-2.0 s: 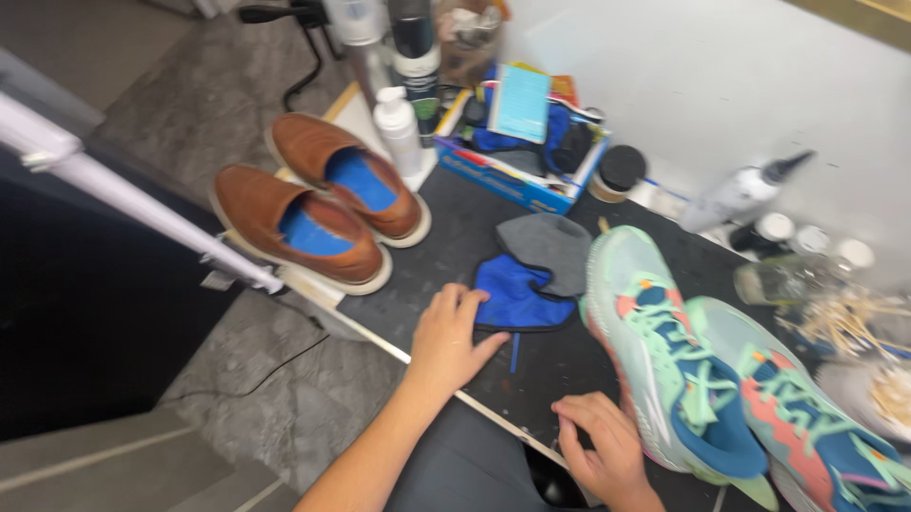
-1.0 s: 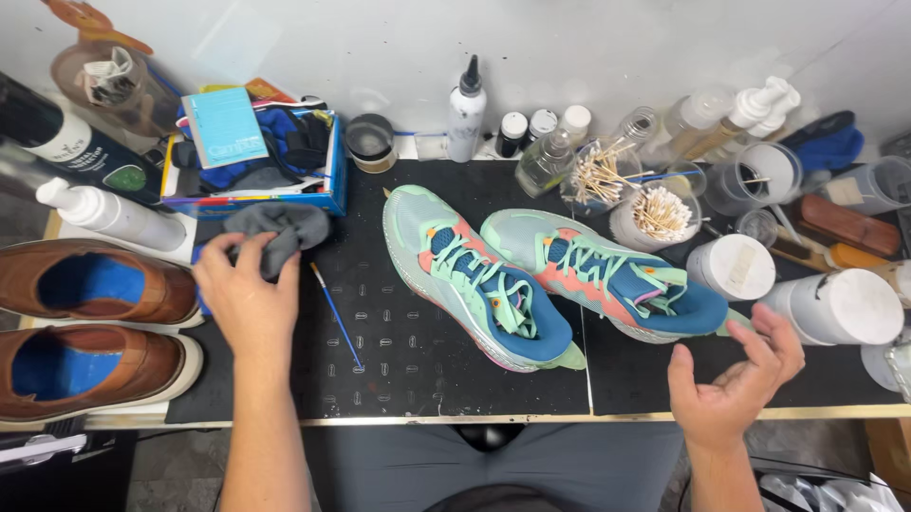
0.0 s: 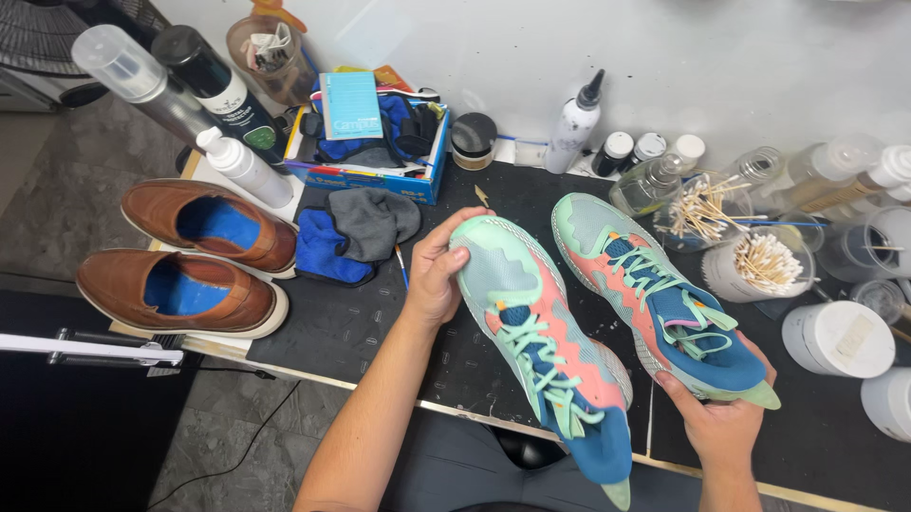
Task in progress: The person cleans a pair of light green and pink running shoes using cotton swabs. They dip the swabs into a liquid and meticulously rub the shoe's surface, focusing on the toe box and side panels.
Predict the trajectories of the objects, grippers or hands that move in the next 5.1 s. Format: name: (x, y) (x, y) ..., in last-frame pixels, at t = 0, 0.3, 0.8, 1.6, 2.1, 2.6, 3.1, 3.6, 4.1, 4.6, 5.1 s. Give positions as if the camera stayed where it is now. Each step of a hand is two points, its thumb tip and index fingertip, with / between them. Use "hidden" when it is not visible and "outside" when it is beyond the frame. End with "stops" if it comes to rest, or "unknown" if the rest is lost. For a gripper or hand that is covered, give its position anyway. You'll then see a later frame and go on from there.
mint and pink sneaker (right shoe): (544, 348) (540, 351) (512, 348) (523, 383) (523, 383) (561, 353) (566, 363) stops
mint and pink sneaker (left shoe): (659, 302) (645, 295) (620, 266) (416, 128) (369, 313) (389, 274) (422, 252) stops
thin blue paintbrush: (404, 273) (404, 273) (404, 273) (404, 273) (404, 273) (404, 273) (404, 273) (435, 309) (428, 311) (413, 304) (432, 303)
wooden cotton swab: hidden hidden hidden hidden hidden hidden hidden hidden hidden (677, 320) (690, 265)
left hand: (464, 252)/(482, 212) (475, 250)/(497, 214) (504, 226)/(509, 207) (482, 312)/(387, 203) (328, 434)/(319, 339) (325, 336)/(296, 291) (541, 484)/(511, 385) (430, 326)/(420, 307) (426, 329)/(416, 315) (411, 316)/(393, 324) (434, 316)/(414, 312)
right hand: (662, 377)/(735, 339) (651, 375)/(727, 327) (614, 363)/(680, 323) (492, 331)/(484, 260) (540, 253)/(549, 222) (618, 274)/(629, 246) (792, 275)/(806, 266) (762, 279)/(768, 271) (817, 283)/(816, 258) (666, 333)/(664, 346) (697, 271)/(722, 293)

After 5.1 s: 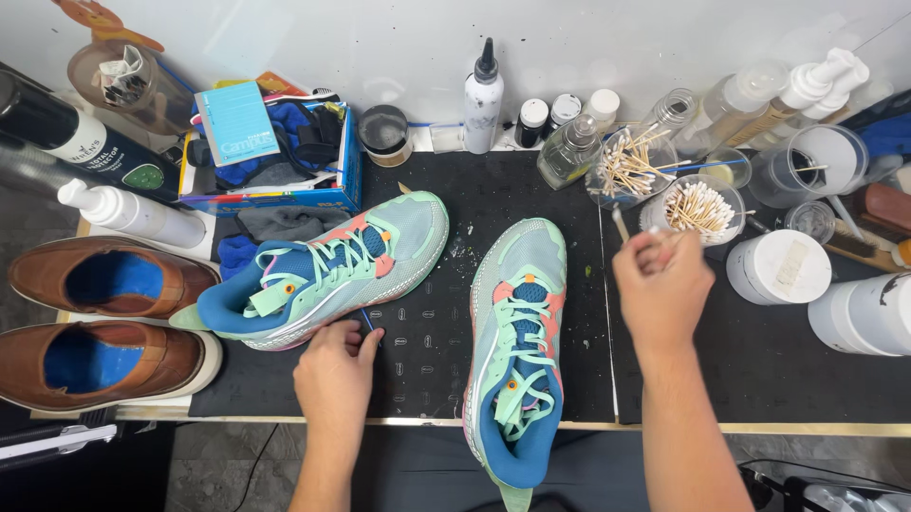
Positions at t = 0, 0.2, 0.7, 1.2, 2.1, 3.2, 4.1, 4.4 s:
thin blue paintbrush: (367, 320) (366, 319) (394, 324) (412, 365) (435, 310) (295, 135) stops
wooden cotton swab: (622, 229) (576, 186) (449, 163) (456, 179) (599, 245) (565, 282) (638, 214) (638, 214)
left hand: (377, 331)/(356, 330) (371, 333)/(360, 329) (357, 362)/(356, 353) (389, 423)/(377, 370) (396, 343)/(383, 336) (419, 261)/(421, 196) (597, 132)/(587, 106) (598, 135)/(591, 103)
right hand: (631, 234)/(657, 252) (589, 196)/(624, 178) (431, 215)/(455, 193) (447, 220)/(464, 194) (538, 274)/(571, 264) (539, 298)/(550, 286) (645, 216)/(642, 222) (644, 215)/(642, 222)

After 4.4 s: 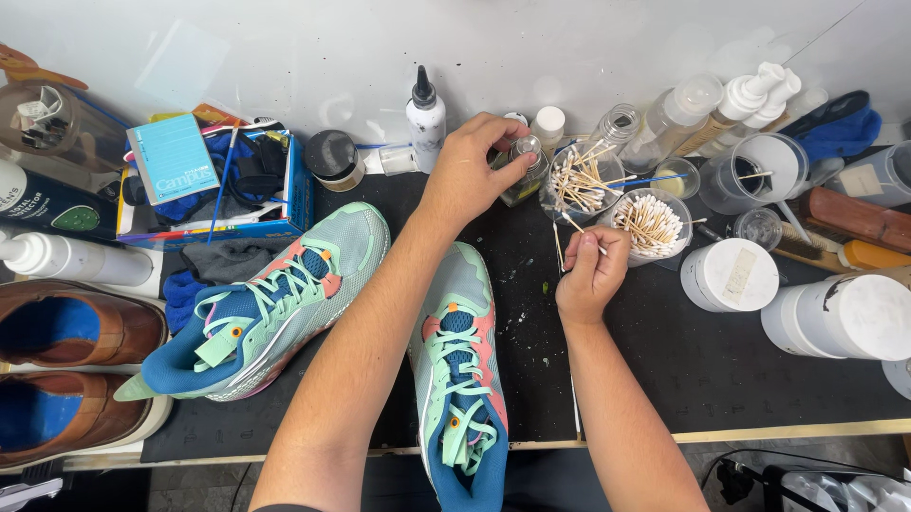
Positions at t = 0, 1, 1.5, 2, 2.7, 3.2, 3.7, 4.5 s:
wooden cotton swab: (584, 233) (580, 233) (582, 233) (582, 230) (582, 230) (577, 231) (558, 163) (556, 165)
left hand: (533, 160)/(524, 129) (532, 163)/(527, 136) (534, 159)/(527, 133) (538, 158)/(531, 130) (540, 200)/(525, 115) (517, 205)/(516, 122) (399, 370)/(370, 341) (369, 434)/(364, 389)
right hand: (589, 234)/(588, 241) (588, 232)/(583, 240) (588, 233)/(584, 241) (590, 231)/(587, 239) (589, 229)/(585, 238) (576, 233)/(582, 233) (556, 164)/(566, 170) (548, 160)/(561, 167)

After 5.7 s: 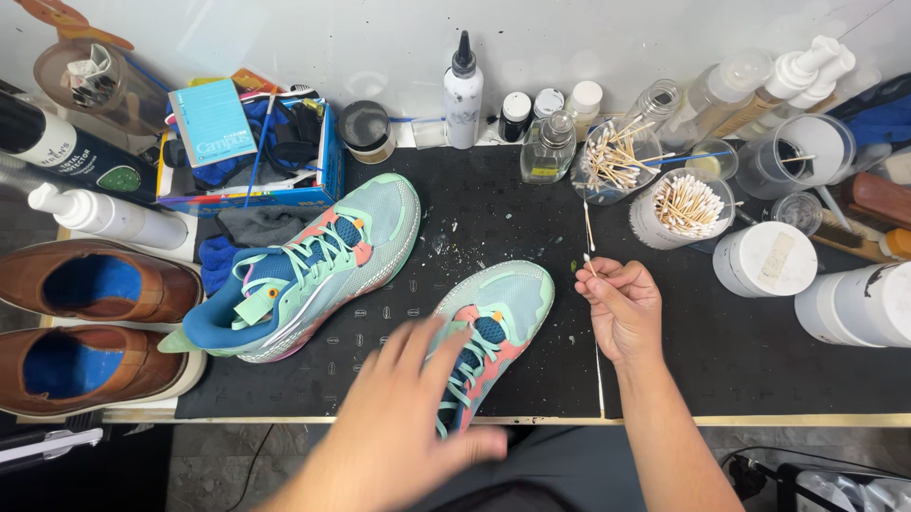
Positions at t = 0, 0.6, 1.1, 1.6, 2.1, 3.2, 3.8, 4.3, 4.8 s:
mint and pink sneaker (right shoe): (470, 356) (413, 321) (394, 333) (394, 334) (395, 332) (396, 331) (396, 331) (403, 341) (405, 347)
wooden cotton swab: (592, 269) (577, 277) (550, 312) (545, 310) (545, 306) (545, 308) (544, 310) (536, 303) (530, 298)
left hand: (494, 447)/(463, 329) (385, 394)/(407, 302) (501, 341)/(492, 246) (501, 336)/(495, 247) (502, 335)/(496, 247) (504, 332)/(498, 246) (504, 333)/(498, 246) (510, 323)/(488, 241) (510, 318)/(481, 239)
right hand: (596, 281)/(611, 282) (580, 287)/(576, 280) (548, 314)/(553, 308) (543, 313)/(545, 308) (545, 311)/(544, 305) (545, 312)/(542, 307) (543, 313)/(542, 310) (540, 310)/(543, 310) (531, 302)/(535, 304)

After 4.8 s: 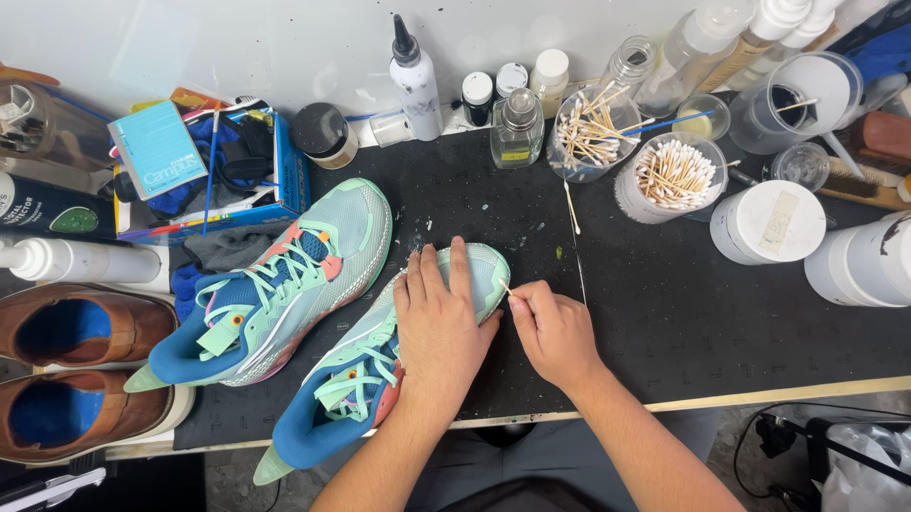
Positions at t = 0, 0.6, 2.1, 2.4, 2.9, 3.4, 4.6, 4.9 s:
mint and pink sneaker (right shoe): (387, 358) (386, 358) (356, 348) (343, 361) (340, 379) stops
wooden cotton swab: (511, 293) (512, 291) (582, 232) (558, 111) (544, 101) (528, 287) (510, 296) (505, 292)
left hand: (493, 316)/(450, 239) (492, 317)/(449, 238) (465, 349)/(450, 245) (451, 365)/(456, 264) (454, 382)/(446, 288) (465, 385)/(444, 285) stops
right hand: (513, 298)/(518, 298) (514, 298)/(517, 298) (579, 232)/(581, 228) (557, 117)/(562, 111) (547, 109)/(551, 103) (527, 289)/(522, 284) (504, 297)/(502, 300) (501, 295)/(501, 297)

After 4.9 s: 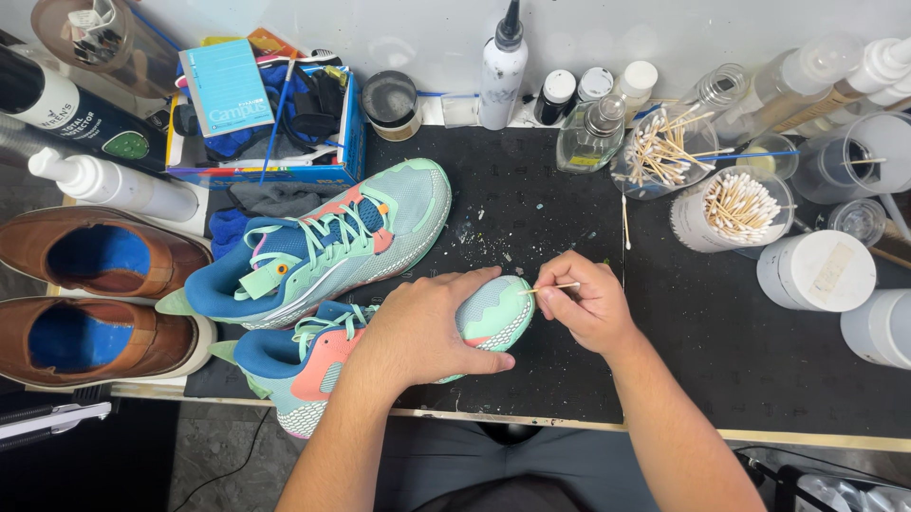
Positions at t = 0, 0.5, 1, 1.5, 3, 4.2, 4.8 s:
mint and pink sneaker (right shoe): (379, 347) (377, 347) (375, 350) (375, 350) (374, 353) (386, 369) (377, 359)
wooden cotton swab: (549, 287) (552, 298) (546, 316) (542, 322) (541, 332) (553, 326) (556, 315)
right hand: (545, 290)/(545, 292) (541, 298)/(544, 296) (537, 312)/(544, 312) (534, 317)/(539, 315) (533, 321)/(541, 325) (540, 321)/(547, 325) (554, 307)/(554, 315)

